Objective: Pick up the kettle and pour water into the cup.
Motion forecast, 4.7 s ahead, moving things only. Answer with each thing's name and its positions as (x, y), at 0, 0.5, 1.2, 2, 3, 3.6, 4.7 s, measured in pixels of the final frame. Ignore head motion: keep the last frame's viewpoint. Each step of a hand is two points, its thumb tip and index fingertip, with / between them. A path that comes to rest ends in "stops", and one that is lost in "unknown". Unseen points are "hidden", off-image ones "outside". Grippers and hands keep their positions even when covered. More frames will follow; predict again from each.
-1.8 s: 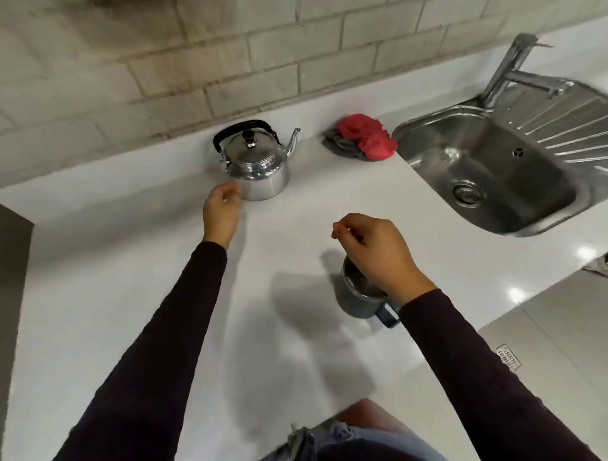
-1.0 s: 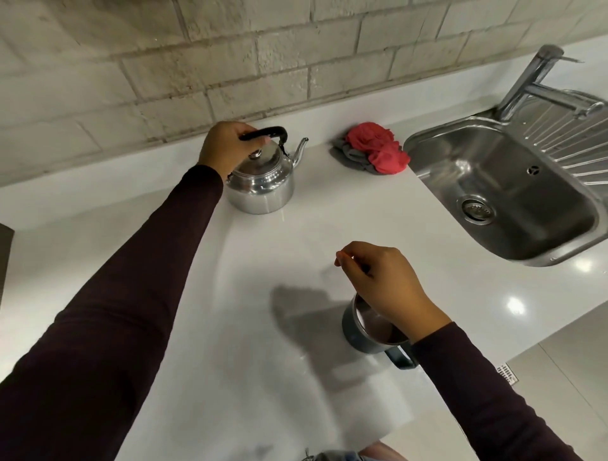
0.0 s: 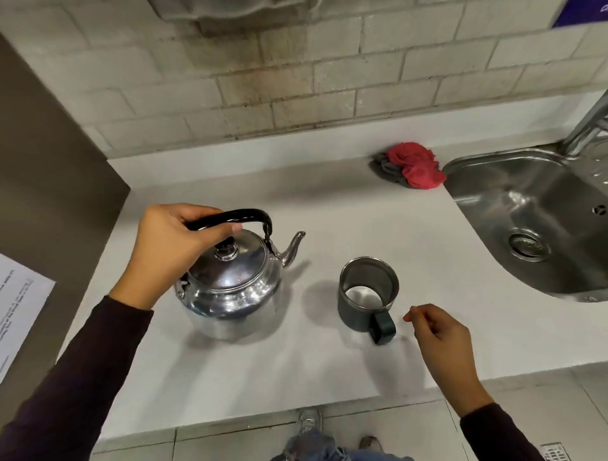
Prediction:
silver kettle with black handle: (231, 283) (268, 341) (273, 341) (248, 340) (231, 331) (226, 337) (266, 264)
left hand: (242, 224)/(241, 217) (286, 265)/(295, 239) (314, 268)/(330, 244) (301, 265)/(325, 246) (293, 259)/(316, 239) (292, 263)/(314, 239) (269, 207)/(262, 210)
right hand: (412, 311)/(404, 324) (419, 318)/(414, 333) (432, 327)/(427, 341) (431, 323)/(426, 337) (429, 321)/(424, 335) (426, 323)/(420, 336) (420, 315)/(413, 327)

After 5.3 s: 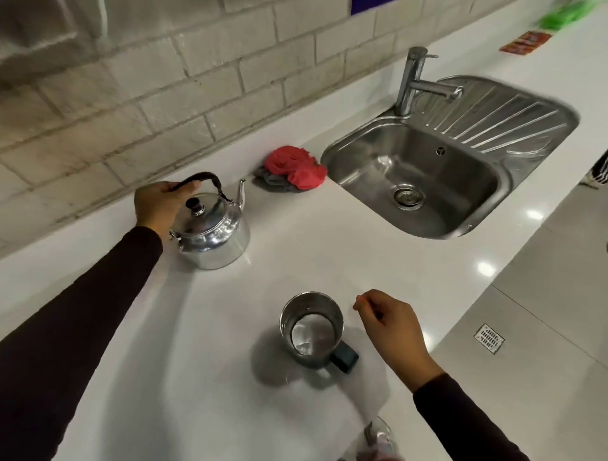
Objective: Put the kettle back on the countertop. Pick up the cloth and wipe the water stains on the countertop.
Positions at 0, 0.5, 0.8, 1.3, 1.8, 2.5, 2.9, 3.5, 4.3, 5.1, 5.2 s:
silver kettle with black handle: (209, 231) (207, 205) stops
dark green metal mug: (313, 329) (313, 329) (313, 329) (313, 329) (313, 329) (313, 329) (313, 329) (313, 329) (311, 327) (212, 422) (201, 439)
pinkish-red cloth: (300, 172) (300, 172) (300, 172) (300, 172) (300, 172) (300, 167) (351, 110) (363, 292) (340, 295) (302, 368) (296, 376)
left hand: (201, 178)/(193, 187) (197, 151)/(194, 160) (174, 160)/(173, 158) (236, 276)/(252, 271) (308, 242)/(323, 228) (349, 225)/(364, 211) (324, 267)/(334, 252) (271, 355)/(289, 340) (344, 338)/(371, 359) (249, 427)/outside (241, 441)/outside
right hand: (359, 298)/(360, 315) (358, 298)/(355, 314) (358, 297)/(356, 314) (341, 254)/(338, 268) (330, 186)/(334, 193) (309, 147)/(305, 151) (344, 43)/(353, 41) (365, 284)/(372, 290) (332, 299)/(311, 279) (278, 373)/(247, 369) (283, 409)/(250, 402)

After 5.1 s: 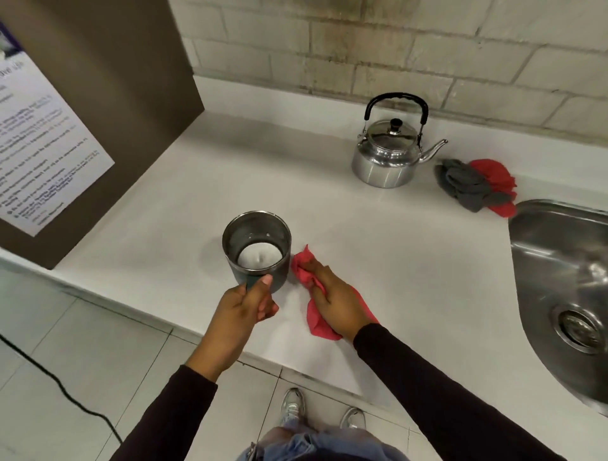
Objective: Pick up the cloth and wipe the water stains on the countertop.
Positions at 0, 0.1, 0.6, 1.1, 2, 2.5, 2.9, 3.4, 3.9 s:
dark green metal mug: (257, 250) (246, 250) (259, 243) (250, 247) (321, 278) (328, 280) stops
pinkish-red cloth: (323, 299) (314, 300) (382, 282) (329, 282) (383, 309) (386, 320) (406, 325) (505, 235) (489, 166)
left hand: (268, 272)/(255, 310) (259, 272)/(245, 308) (264, 267)/(254, 299) (255, 273)/(240, 306) (318, 302)/(301, 326) (323, 309)/(317, 330) (325, 307)/(315, 332) (469, 294)/(467, 320) (481, 273)/(485, 297)
right hand: (309, 281)/(297, 257) (289, 301)/(280, 275) (377, 286)/(371, 264) (286, 288)/(275, 273) (384, 294)/(383, 281) (389, 290)/(385, 280) (408, 287)/(405, 278) (517, 198)/(511, 194) (493, 144)/(490, 144)

